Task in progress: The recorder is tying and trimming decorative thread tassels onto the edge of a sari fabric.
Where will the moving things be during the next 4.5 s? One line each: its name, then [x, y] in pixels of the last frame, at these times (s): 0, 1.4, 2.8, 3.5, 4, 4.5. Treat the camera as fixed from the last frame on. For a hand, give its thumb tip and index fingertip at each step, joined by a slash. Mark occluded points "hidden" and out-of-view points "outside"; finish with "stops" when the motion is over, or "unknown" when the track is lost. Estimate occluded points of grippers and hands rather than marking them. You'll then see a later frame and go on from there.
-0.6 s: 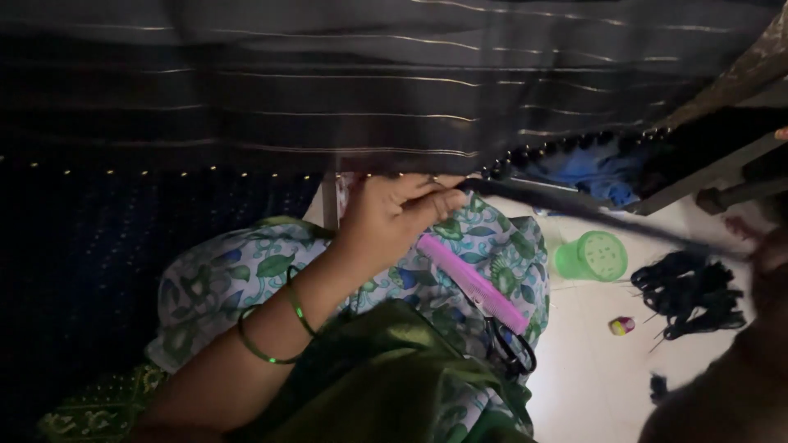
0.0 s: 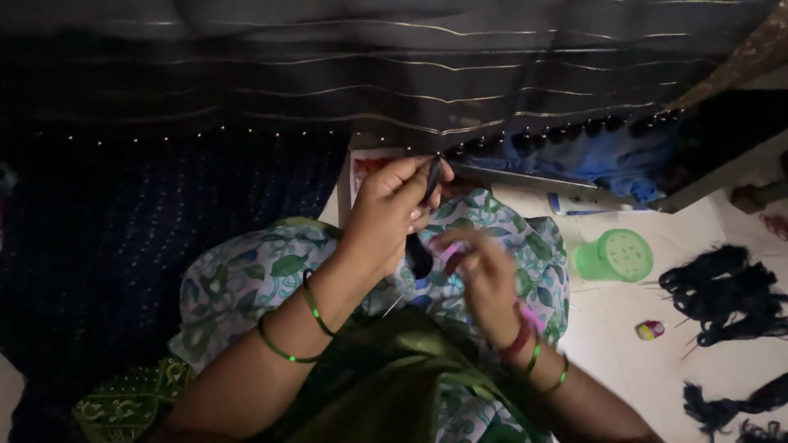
pink comb: [457, 256] [457, 256] [530, 187] [506, 162] [411, 337] [410, 328]
black tassel thread bundle: [422, 234] [417, 203] [406, 230] [405, 210] [421, 192] [418, 232]
left hand: [430, 168]/[448, 176] [425, 164]/[421, 157] [432, 139]/[441, 151] [428, 140]/[435, 150] [428, 164]/[441, 168] [428, 197]/[429, 176]
right hand: [460, 249]/[435, 240] [448, 140]/[433, 158] [495, 205]/[473, 195] [482, 180]/[469, 146] [425, 330]/[419, 313] [453, 158]/[438, 179]

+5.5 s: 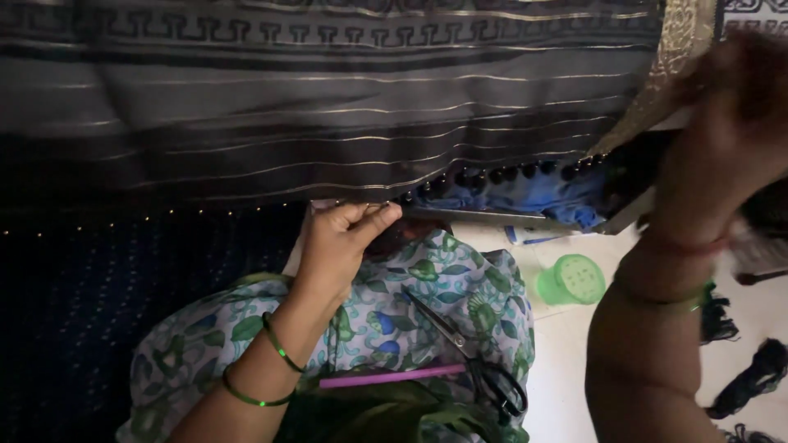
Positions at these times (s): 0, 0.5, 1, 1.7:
left hand: [395, 215]/[396, 206] [397, 210]/[399, 202] [395, 202]/[399, 199] [372, 193]/[387, 194]

